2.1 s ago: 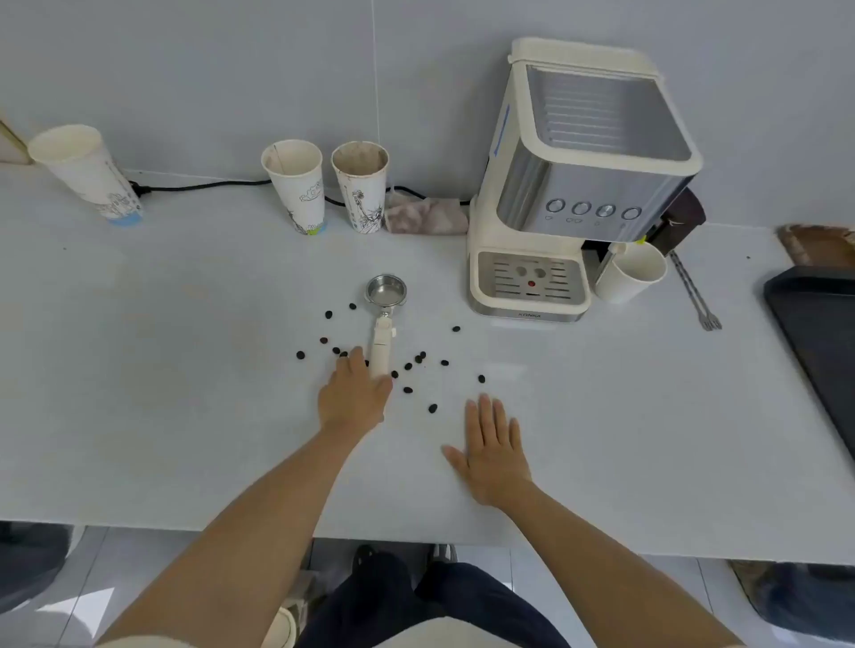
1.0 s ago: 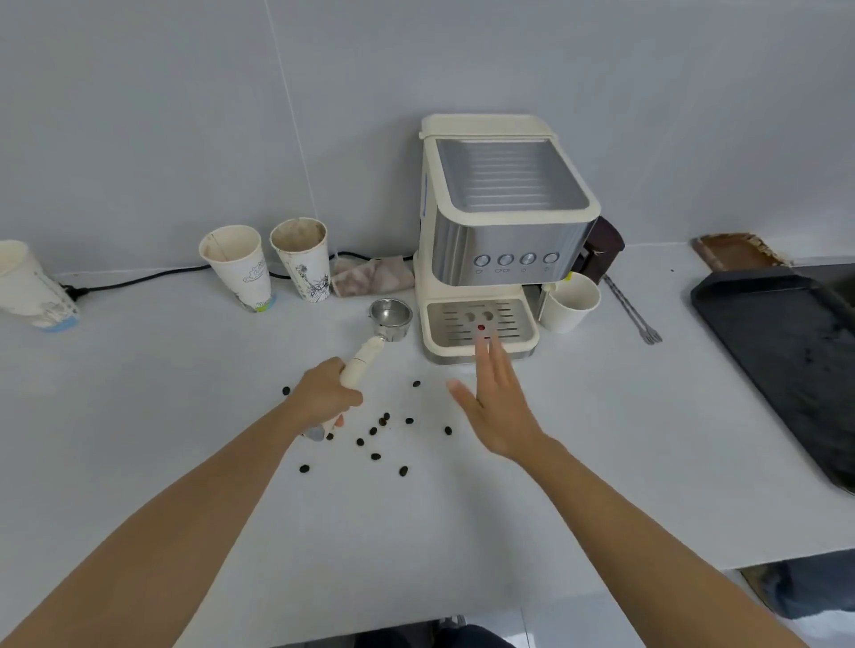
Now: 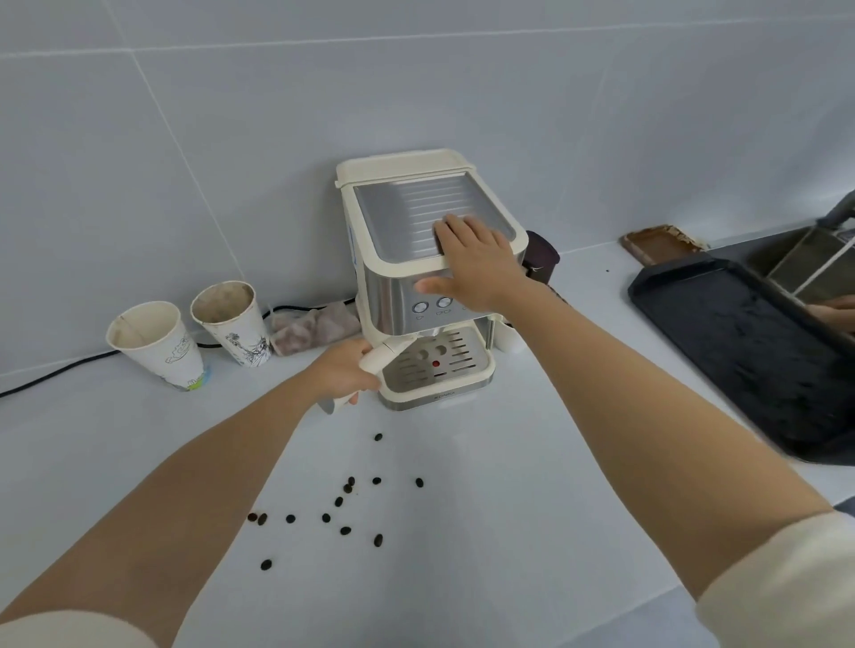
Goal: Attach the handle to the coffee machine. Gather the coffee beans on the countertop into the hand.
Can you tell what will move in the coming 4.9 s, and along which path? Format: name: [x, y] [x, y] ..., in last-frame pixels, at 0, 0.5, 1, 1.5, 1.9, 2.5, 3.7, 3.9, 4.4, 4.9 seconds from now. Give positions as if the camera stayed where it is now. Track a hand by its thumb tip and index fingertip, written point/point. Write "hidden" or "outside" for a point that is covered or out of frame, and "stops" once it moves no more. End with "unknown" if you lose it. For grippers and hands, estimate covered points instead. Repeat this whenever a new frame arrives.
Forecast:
cream-handled metal portafilter: [383, 354] [381, 347] [377, 348] [420, 354] [430, 352] [442, 351] [441, 361] stops
left hand: [376, 384]/[376, 365] [391, 365]/[386, 348] [386, 369]/[381, 348] [427, 381]/[412, 360] [444, 379]/[429, 360] [456, 379]/[439, 365] [238, 452]/[171, 413] [219, 508]/[145, 471] [272, 605]/[179, 589] [278, 578]/[184, 560]
right hand: [415, 279]/[437, 218] [413, 280]/[437, 217] [409, 281]/[435, 217] [411, 281]/[435, 217] [412, 280]/[435, 218] [411, 279]/[432, 217] [297, 380]/[318, 298] [280, 447]/[308, 362] [367, 561]/[403, 474] [375, 536]/[416, 470]

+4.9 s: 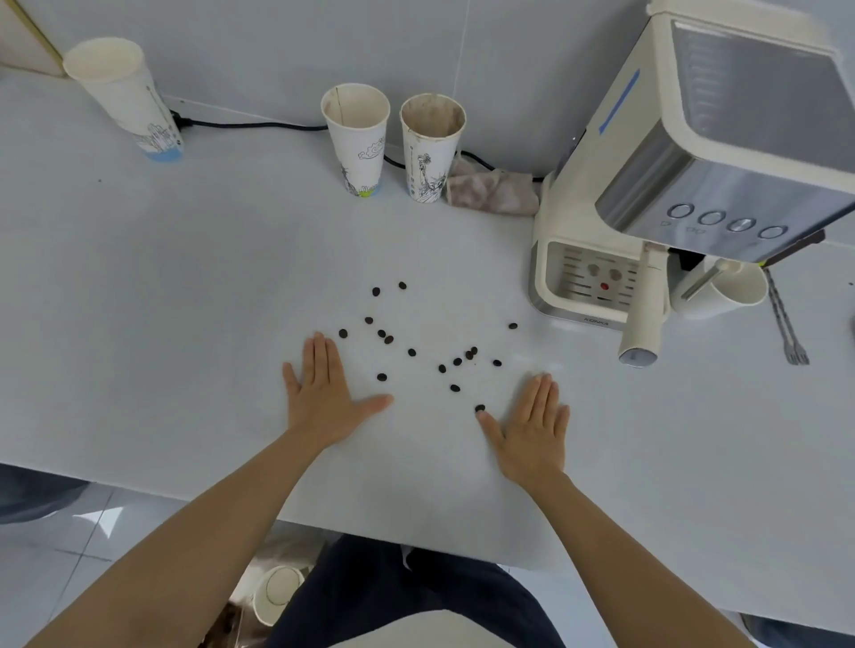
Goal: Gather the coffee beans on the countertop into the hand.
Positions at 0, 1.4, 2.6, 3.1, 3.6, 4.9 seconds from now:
dark coffee beans: [425, 351] [430, 323] [430, 378] [412, 391] hidden hidden
left hand: [390, 394]/[322, 338] [434, 353]/[427, 312] [353, 349]/[369, 353] [331, 391]/[378, 404] [355, 385]/[403, 402] [412, 376]/[444, 372]
right hand: [481, 409]/[540, 375] [438, 336]/[448, 314] [439, 420]/[469, 360] [395, 394]/[412, 338] [424, 351]/[432, 364] [394, 360]/[413, 388]

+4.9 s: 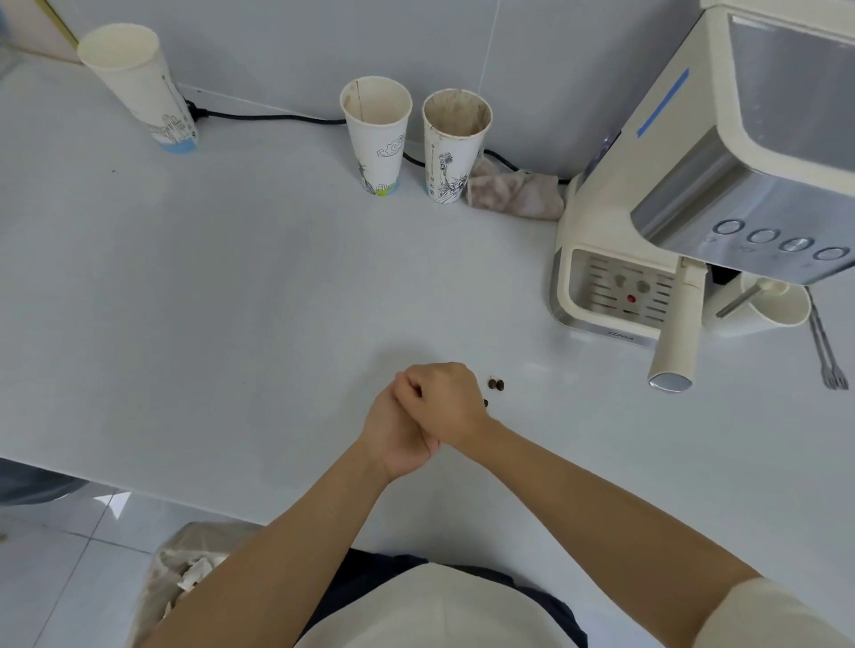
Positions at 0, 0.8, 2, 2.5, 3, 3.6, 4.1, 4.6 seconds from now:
dark coffee beans: hidden [408, 422] [382, 429] [390, 427] [392, 429] [400, 431] [401, 436] [406, 437]
left hand: [423, 385]/[457, 383] [400, 386]/[441, 396] [377, 395]/[417, 401] [386, 394]/[427, 402] [388, 396]/[428, 405] [397, 399]/[434, 407] [398, 403]/[435, 413] [403, 403]/[440, 414]
right hand: [405, 369]/[424, 399] [467, 359]/[473, 364] [457, 384]/[457, 380] [466, 412]/[461, 387] [473, 401]/[472, 401] [477, 420]/[474, 406] [468, 425]/[463, 407] [475, 419]/[477, 430]

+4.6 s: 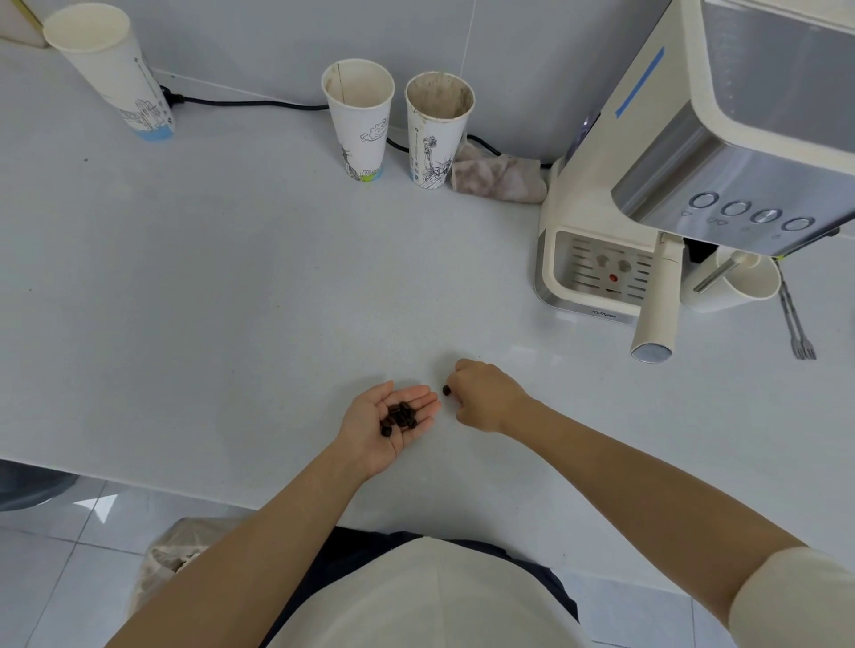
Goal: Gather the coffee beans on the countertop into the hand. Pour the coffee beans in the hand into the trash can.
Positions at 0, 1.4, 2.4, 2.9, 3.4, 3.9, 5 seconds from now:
dark coffee beans: [399, 418] [405, 428] [368, 461] [383, 453] [323, 460] [192, 564] [268, 642]
left hand: [395, 386]/[433, 395] [405, 395]/[440, 402] [367, 428]/[403, 435] [380, 423]/[416, 430] [319, 422]/[352, 423] [159, 536]/[179, 519] [257, 636]/[255, 626]
right hand: [467, 399]/[469, 409] [451, 406]/[445, 380] [444, 391]/[442, 393] [450, 408]/[449, 411] [340, 448]/[329, 435] [186, 511]/[165, 493] [248, 635]/outside

